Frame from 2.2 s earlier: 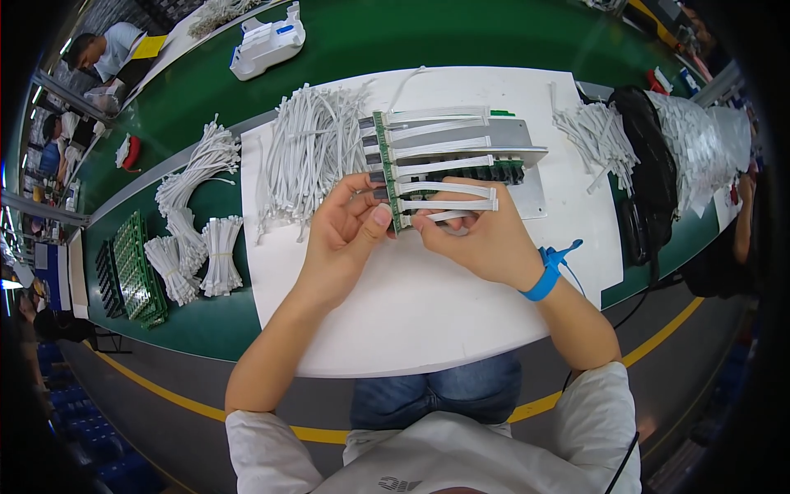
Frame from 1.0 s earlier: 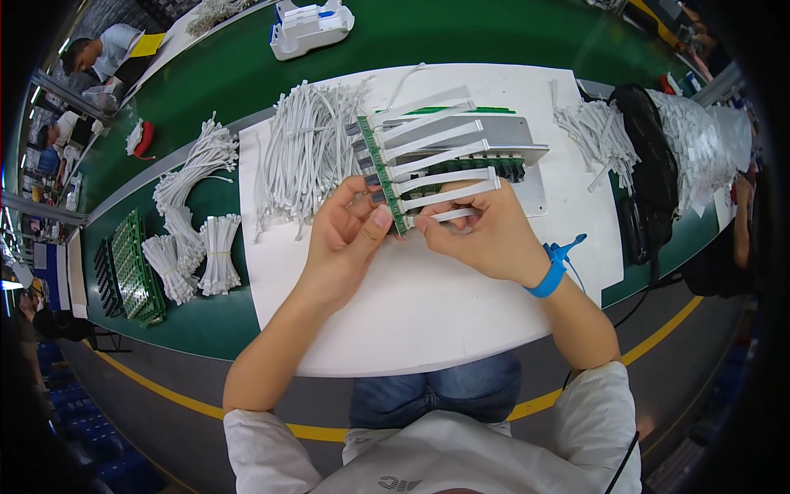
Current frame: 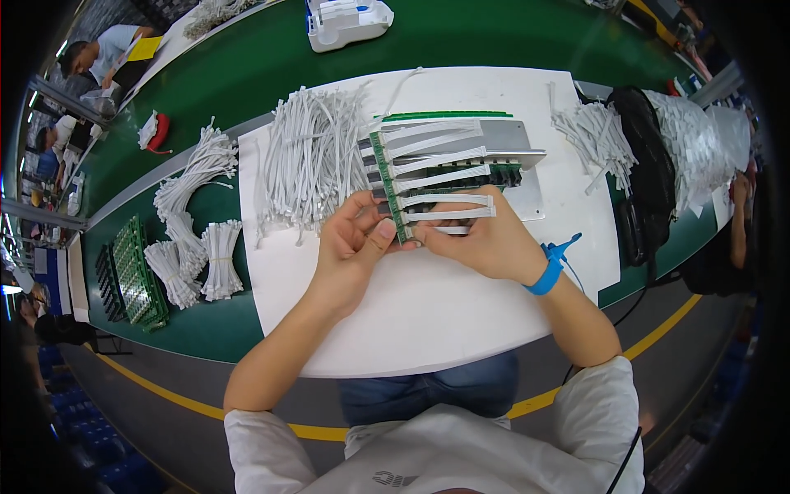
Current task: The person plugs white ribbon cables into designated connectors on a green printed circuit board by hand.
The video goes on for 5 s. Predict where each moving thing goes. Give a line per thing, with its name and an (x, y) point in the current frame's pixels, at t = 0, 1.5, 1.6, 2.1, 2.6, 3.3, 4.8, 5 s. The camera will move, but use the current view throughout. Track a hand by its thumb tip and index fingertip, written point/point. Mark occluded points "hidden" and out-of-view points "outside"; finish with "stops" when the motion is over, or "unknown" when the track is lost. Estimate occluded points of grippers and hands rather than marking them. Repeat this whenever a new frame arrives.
green circuit board strip with white ribbon cables: (390, 188) (399, 199) (394, 198) (395, 199) (393, 202) (402, 195) (380, 216) (378, 232)
left hand: (391, 223)/(393, 199) (399, 240)/(405, 215) (401, 244)/(410, 225) (400, 242)/(420, 234) (401, 246)/(422, 238) (405, 240)/(415, 240) (364, 232)/(376, 206) (386, 252)/(396, 214)
right hand: (423, 238)/(418, 229) (435, 242)/(433, 240) (434, 244)/(434, 242) (433, 249)/(434, 248) (434, 257)/(442, 254) (430, 246)/(427, 243) (431, 224)/(432, 203) (426, 236)/(423, 215)

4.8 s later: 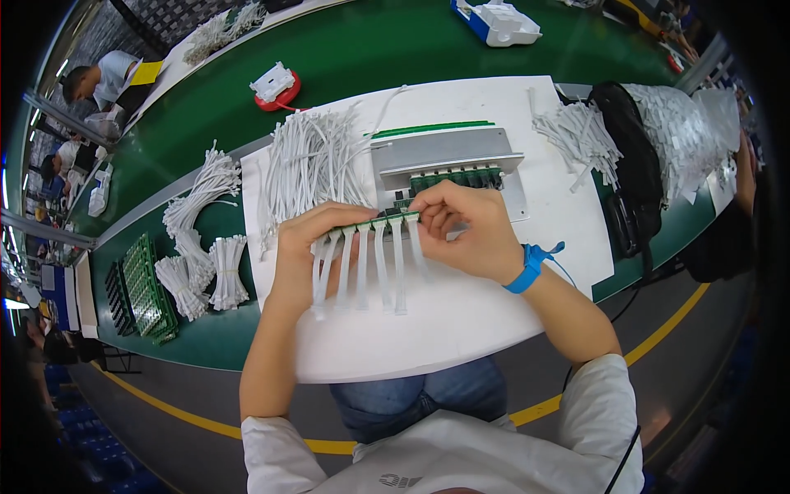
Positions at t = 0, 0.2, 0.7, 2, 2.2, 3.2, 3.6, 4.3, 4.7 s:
green circuit board strip with white ribbon cables: (373, 224) (371, 238) (371, 242) (352, 227) (367, 236) (371, 238) (378, 251) (366, 232) (379, 239)
small circuit board piece with ribbon cable: hidden hidden hidden (428, 219) (427, 221) (414, 293) stops
left hand: (360, 240)/(368, 215) (380, 258)/(387, 221) (384, 251)/(389, 228) (367, 234)/(371, 216) (378, 241)/(374, 225) (384, 251)/(380, 231) (386, 260)/(386, 248) (380, 247)/(375, 218) (400, 255)/(386, 233)
right hand: (420, 229)/(419, 209) (417, 241)/(412, 221) (415, 244)/(397, 221) (420, 231)/(407, 207) (408, 244)/(398, 210) (412, 246)/(399, 224) (421, 263)/(410, 249) (425, 251)/(406, 213) (417, 249)/(412, 231)

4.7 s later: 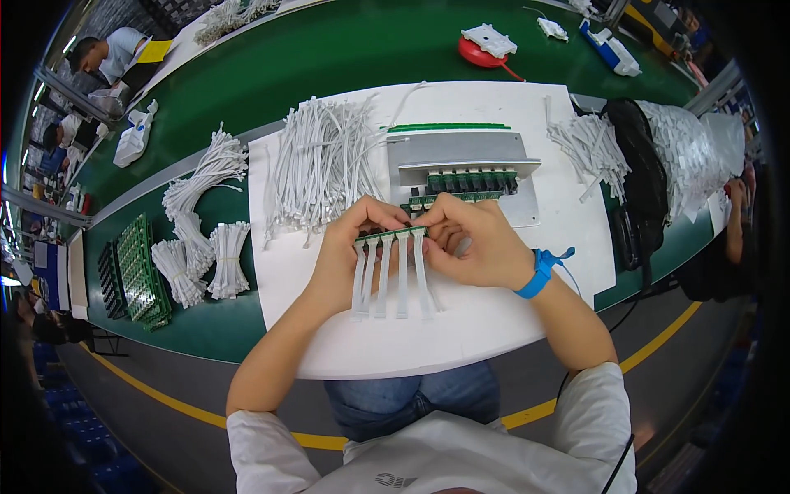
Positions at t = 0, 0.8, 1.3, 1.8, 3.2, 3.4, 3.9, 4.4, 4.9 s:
green circuit board strip with white ribbon cables: (390, 236) (391, 247) (371, 226) (397, 242) (365, 218) (386, 218) (402, 236) (402, 237) (367, 216)
left hand: (410, 253)/(398, 230) (403, 257)/(393, 243) (386, 238)/(377, 214) (410, 261)/(393, 230) (371, 228)/(371, 208) (393, 237)/(391, 213) (405, 261)/(393, 226) (408, 257)/(394, 226) (370, 236)/(369, 209)
right hand: (428, 248)/(424, 229) (429, 258)/(432, 246) (437, 247)/(419, 222) (428, 253)/(422, 234) (431, 253)/(421, 232) (426, 248)/(419, 211) (424, 249)/(419, 229) (421, 253)/(423, 236) (426, 250)/(424, 235)

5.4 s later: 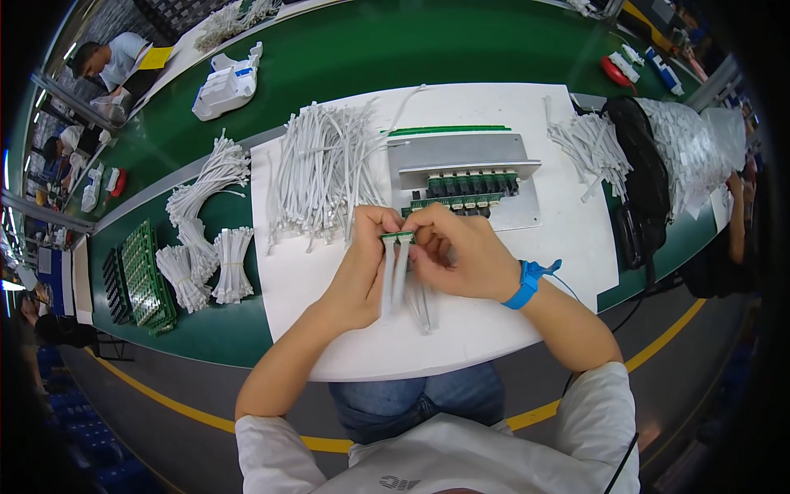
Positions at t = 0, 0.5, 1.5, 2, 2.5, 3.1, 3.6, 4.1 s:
green circuit board strip with white ribbon cables: (397, 236) (405, 247) (412, 257) (414, 253) (417, 250) (417, 254) (405, 248) hidden
left hand: (403, 253)/(393, 228) (409, 260)/(398, 238) (408, 275)/(409, 235) (423, 271)/(409, 235) (411, 265)/(409, 235) (412, 273)/(413, 239) (382, 278)/(401, 231) (378, 322)/(370, 272)
right hand: (413, 262)/(410, 229) (421, 260)/(427, 244) (434, 279)/(435, 251) (424, 274)/(440, 256) (421, 270)/(440, 253) (424, 270)/(436, 254) (448, 258)/(440, 242) (392, 292)/(444, 275)

